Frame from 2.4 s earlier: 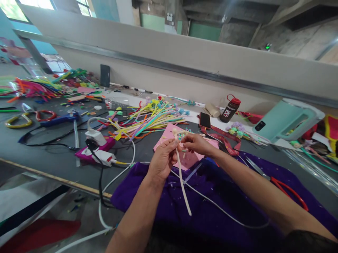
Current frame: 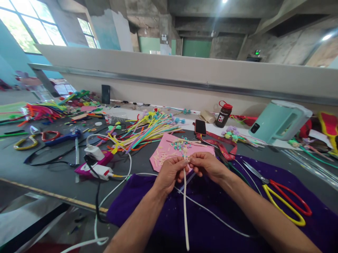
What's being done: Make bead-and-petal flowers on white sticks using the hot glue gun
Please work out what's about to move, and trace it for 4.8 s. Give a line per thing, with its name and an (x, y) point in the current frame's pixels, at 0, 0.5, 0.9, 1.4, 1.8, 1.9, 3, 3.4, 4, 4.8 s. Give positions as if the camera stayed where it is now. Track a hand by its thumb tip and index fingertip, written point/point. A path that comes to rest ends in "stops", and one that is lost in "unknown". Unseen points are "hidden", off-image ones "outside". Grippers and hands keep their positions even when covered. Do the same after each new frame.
white pipe-cleaner stick with flower tip: (185, 202) (184, 204) (181, 202) (180, 201) (174, 204) (173, 205) (166, 199) (164, 200) (164, 203) (163, 204)
left hand: (188, 161)/(188, 168) (189, 162)/(190, 167) (187, 160)/(185, 168) (188, 162)/(186, 167) (189, 164)/(187, 170) (190, 164)/(189, 170) (191, 169)/(192, 174) (193, 173)/(189, 177) stops
right hand: (191, 161)/(192, 165) (191, 161)/(192, 167) (195, 157)/(189, 151) (192, 164)/(191, 163) (203, 154)/(201, 157) (204, 154)/(202, 157) (206, 153)/(206, 155) (205, 157)/(205, 158) (200, 166)/(198, 167) (199, 164)/(198, 166)

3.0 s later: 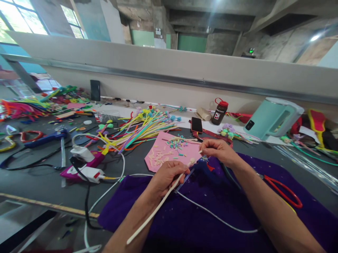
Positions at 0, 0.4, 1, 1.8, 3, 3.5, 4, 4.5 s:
white pipe-cleaner stick with flower tip: (162, 202) (160, 202) (160, 206) (159, 207) (156, 201) (178, 198) stops
left hand: (188, 168)/(189, 174) (190, 172)/(186, 177) (190, 173)/(187, 177) (190, 174)/(187, 178) (187, 167)/(184, 173) (186, 165)/(181, 168) (188, 166)/(183, 170) (187, 165)/(184, 170)
right hand: (203, 152)/(203, 153) (202, 155)/(202, 157) (197, 165)/(195, 167) (196, 163)/(195, 165) (201, 154)/(195, 151) (189, 159)/(190, 160) (188, 160)/(189, 160) (190, 156)/(191, 160)

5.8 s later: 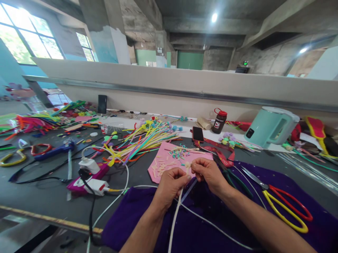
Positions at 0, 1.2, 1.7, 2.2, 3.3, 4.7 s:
white pipe-cleaner stick with flower tip: (177, 207) (178, 207) (179, 207) (179, 207) (181, 202) (197, 201)
left hand: (192, 176)/(187, 181) (190, 173)/(185, 180) (189, 173)/(185, 179) (190, 175)/(188, 179) (184, 170)/(181, 175) (178, 173)/(181, 162)
right hand: (192, 165)/(193, 170) (194, 161)/(194, 170) (192, 167)/(193, 172) (191, 167)/(193, 173) (185, 173)/(186, 178) (186, 182)/(187, 186)

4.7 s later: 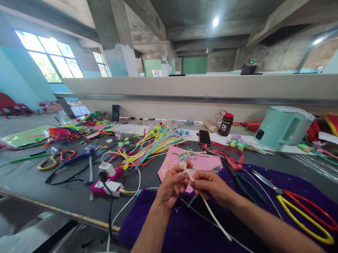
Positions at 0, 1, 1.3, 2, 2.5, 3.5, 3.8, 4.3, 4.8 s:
white pipe-cleaner stick with flower tip: (205, 202) (195, 206) (194, 206) (200, 207) (202, 206) (200, 205) (199, 206) (197, 205) (196, 206)
left hand: (186, 175)/(188, 164) (192, 172)/(193, 175) (193, 172)/(195, 177) (192, 172)/(193, 175) (191, 171)/(194, 175) (191, 171)/(193, 177) (191, 171)/(193, 176) (190, 171)/(192, 174) (195, 174)/(195, 179)
right hand: (193, 183)/(195, 188) (199, 168)/(199, 166) (199, 171)/(201, 163) (198, 171)/(194, 169) (197, 173)/(192, 169) (197, 175)/(191, 170) (197, 175)/(190, 169) (200, 171)/(195, 168) (199, 168)/(198, 167)

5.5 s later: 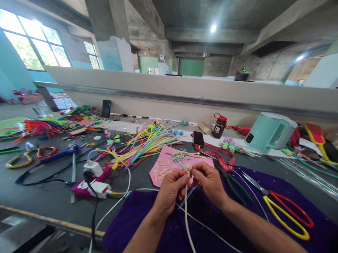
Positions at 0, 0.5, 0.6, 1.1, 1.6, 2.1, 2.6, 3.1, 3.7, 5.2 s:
white pipe-cleaner stick with flower tip: (186, 209) (185, 208) (187, 208) (181, 208) (156, 217) (154, 214) (154, 214) (155, 213) (174, 206) (185, 210)
left hand: (189, 176)/(189, 180) (190, 176)/(189, 181) (188, 174)/(188, 180) (183, 172)/(185, 176) (159, 176)/(159, 179) (159, 176)/(160, 178) (159, 177)/(161, 179) (161, 177)/(161, 179) (180, 169)/(182, 172) (192, 168)/(193, 173)
right hand: (192, 170)/(191, 173) (192, 170)/(191, 173) (193, 169)/(190, 173) (194, 167)/(190, 167) (199, 179)/(197, 183) (177, 168)/(175, 169) (173, 168)/(175, 167) (178, 162)/(174, 162) (191, 169)/(192, 170) (196, 167)/(196, 172)

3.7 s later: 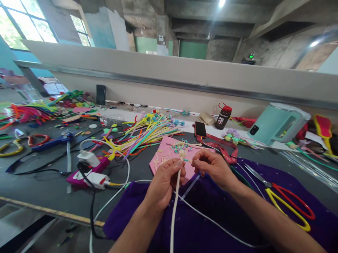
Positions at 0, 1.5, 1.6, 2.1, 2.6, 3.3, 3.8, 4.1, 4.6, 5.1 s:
white pipe-cleaner stick with flower tip: (176, 201) (188, 205) (185, 205) (182, 198) (190, 189) (193, 203) (193, 204) (193, 201) stops
blue hot glue gun: (208, 173) (208, 173) (208, 173) (208, 173) (208, 173) (223, 164) (225, 172) (225, 172) (222, 172) (221, 171)
left hand: (183, 162)/(185, 165) (195, 161)/(196, 166) (195, 161)/(196, 166) (196, 162)/(196, 166) (192, 159)/(194, 162) (188, 158)/(190, 167) (190, 159)/(191, 166) stops
right hand: (195, 162)/(196, 163) (200, 161)/(200, 165) (200, 161)/(201, 165) (201, 160)/(200, 165) (224, 163)/(225, 166) (224, 173)/(221, 169) (225, 189)/(216, 183) (227, 188)/(220, 197) (225, 186)/(223, 203) (222, 185)/(217, 197)

